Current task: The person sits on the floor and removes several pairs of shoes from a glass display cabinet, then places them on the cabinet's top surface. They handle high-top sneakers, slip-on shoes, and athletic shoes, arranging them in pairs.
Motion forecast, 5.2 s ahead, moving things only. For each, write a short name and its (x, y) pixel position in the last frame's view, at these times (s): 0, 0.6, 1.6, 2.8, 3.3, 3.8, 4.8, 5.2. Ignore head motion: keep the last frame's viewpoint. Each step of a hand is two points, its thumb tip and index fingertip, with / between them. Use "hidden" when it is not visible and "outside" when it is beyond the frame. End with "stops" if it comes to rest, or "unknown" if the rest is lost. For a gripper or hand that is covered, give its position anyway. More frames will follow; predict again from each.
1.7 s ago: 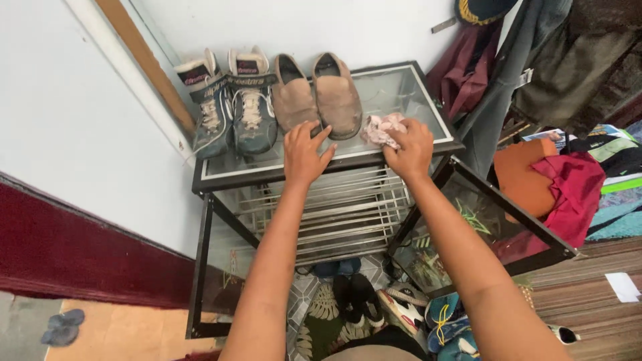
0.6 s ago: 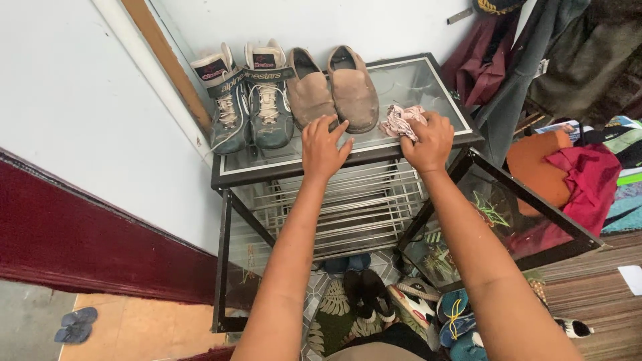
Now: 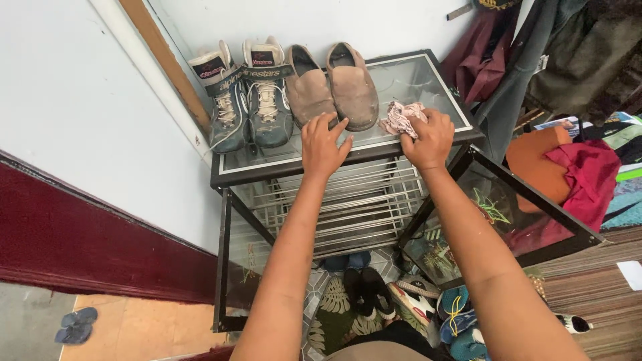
pink cleaning cloth: (402, 117) (403, 117) (387, 123) (383, 137) (382, 133) (379, 132) (371, 134) (366, 140)
left hand: (350, 138)/(346, 121) (351, 137)/(347, 121) (347, 130)/(344, 120) (346, 135)/(340, 122) (313, 162)/(292, 154) (302, 154)/(300, 155) (301, 32)/(295, 36) (310, 107)/(283, 100)
right hand: (405, 133)/(407, 117) (406, 133)/(408, 117) (385, 135)/(390, 122) (381, 154)/(388, 136) (380, 154)/(386, 134) (380, 150)/(385, 133) (369, 156)/(374, 135) (364, 162)/(367, 139)

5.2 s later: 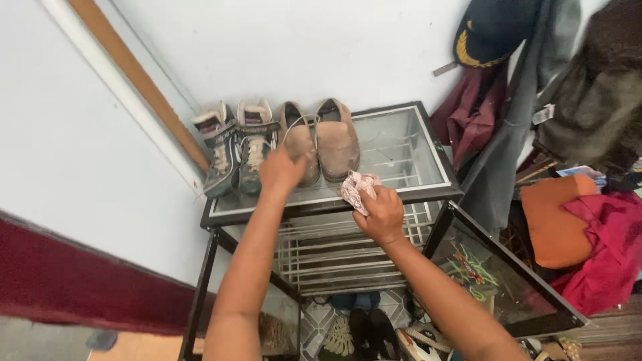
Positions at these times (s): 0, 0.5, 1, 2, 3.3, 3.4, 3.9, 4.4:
pink cleaning cloth: (358, 190) (356, 190) (348, 184) (300, 169) (356, 149) (365, 158) (372, 154) (371, 157)
left hand: (308, 156)/(284, 149) (314, 184)/(288, 170) (313, 184)/(274, 177) (317, 184)/(266, 180) (321, 190)/(285, 177) (319, 183)/(297, 172) (325, 160)/(317, 161) (228, 83)/(228, 81)
right hand: (356, 211)/(359, 190) (359, 213)/(359, 192) (358, 193)/(357, 179) (296, 164)/(290, 157) (368, 155)/(363, 142) (376, 161)/(377, 146) (380, 164)/(385, 148) (381, 167)/(383, 150)

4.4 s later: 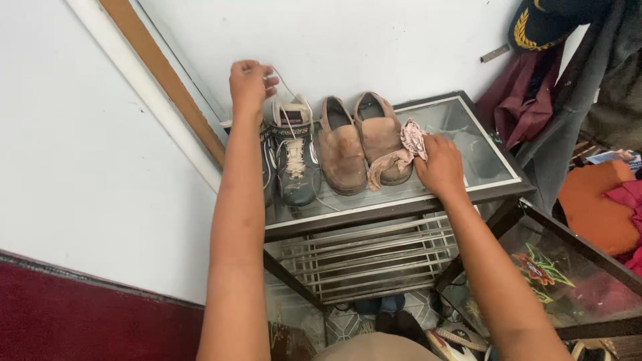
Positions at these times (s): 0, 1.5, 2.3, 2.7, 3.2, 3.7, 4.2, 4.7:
pink cleaning cloth: (407, 146) (378, 162) (369, 174) (339, 206) (460, 201) (255, 215) (429, 170) (430, 164)
left hand: (258, 66)/(258, 64) (371, 197)/(363, 185) (316, 231)/(307, 218) (310, 246)/(301, 220) (296, 267)/(277, 239) (256, 279)/(230, 261) (269, 264)/(247, 254) (353, 226)/(334, 197)
right hand: (418, 157)/(421, 139) (389, 167)/(383, 155) (370, 193)/(366, 171) (342, 222)/(334, 210) (425, 202)/(436, 190) (251, 230)/(245, 218) (435, 179)/(435, 158) (422, 171)/(412, 161)

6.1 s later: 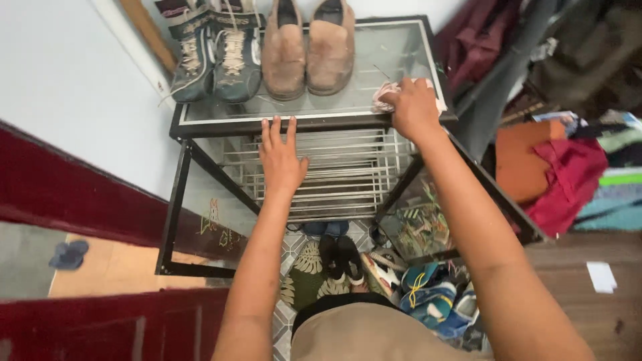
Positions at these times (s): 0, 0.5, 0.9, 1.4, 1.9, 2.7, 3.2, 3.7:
pink cleaning cloth: (393, 97) (393, 251) outside outside outside outside stops
blue athletic shoe: (441, 298) (441, 298) (441, 298) (441, 298) (441, 298) (441, 298) (432, 296) (445, 311)
blue athletic shoe: (462, 313) (462, 313) (462, 313) (462, 313) (462, 313) (462, 330) (471, 326) (476, 355)
left hand: (308, 160)/(293, 119) (347, 197)/(334, 171) outside outside outside (436, 323)/(434, 311) (427, 307)/(429, 304) (425, 327)/(429, 322)
right hand: (398, 107)/(382, 100) (400, 242)/(401, 237) outside outside outside (457, 352)/(475, 346) (467, 354)/(477, 352) outside

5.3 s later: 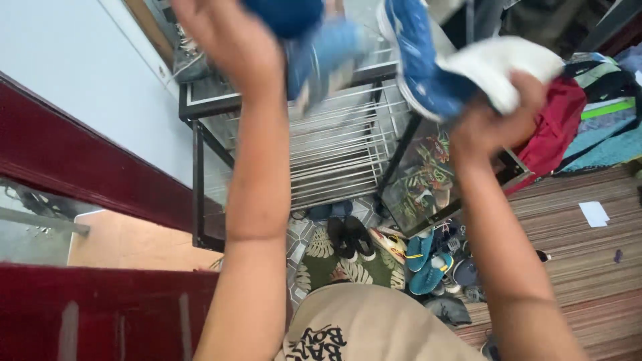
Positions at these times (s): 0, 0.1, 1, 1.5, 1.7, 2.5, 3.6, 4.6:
blue athletic shoe: (316, 50) (319, 54) (335, 77) (311, 21) (309, 32) (322, 29) (333, 32) (338, 40)
blue athletic shoe: (431, 65) (406, 46) (377, 34) (372, 37) (375, 49) (392, 28) outside outside
right hand: (484, 85)/(510, 78) (444, 62)/(465, 47) (362, 46)/(388, 17) (374, 31)/(387, 19) (373, 36)/(387, 22) (387, 38)/(396, 24) (364, 108)/(340, 86) (341, 37)/(352, 22)

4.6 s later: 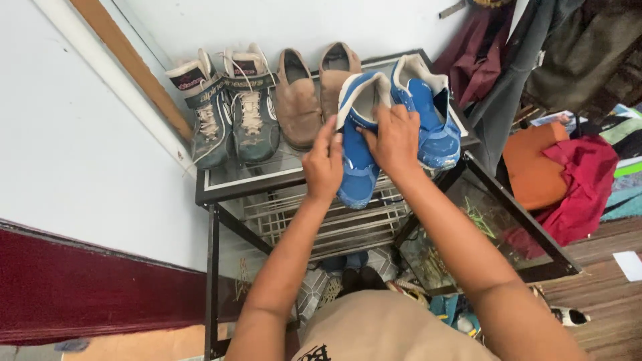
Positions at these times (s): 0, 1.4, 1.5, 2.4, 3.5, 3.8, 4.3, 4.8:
blue athletic shoe: (359, 138) (364, 128) (362, 124) (363, 115) (383, 171) (365, 250) outside outside
blue athletic shoe: (426, 112) (426, 112) (426, 112) (427, 92) (460, 163) (446, 272) outside outside
left hand: (338, 136)/(330, 114) (375, 125)/(359, 79) (369, 127)/(357, 83) (366, 122)/(331, 99) (374, 258)/(346, 233) (351, 331)/(344, 293) outside outside
right hand: (361, 130)/(374, 118) (392, 126)/(389, 114) (392, 130)/(392, 115) (420, 115)/(431, 90) (441, 222)/(431, 215) (446, 316)/(435, 304) outside outside

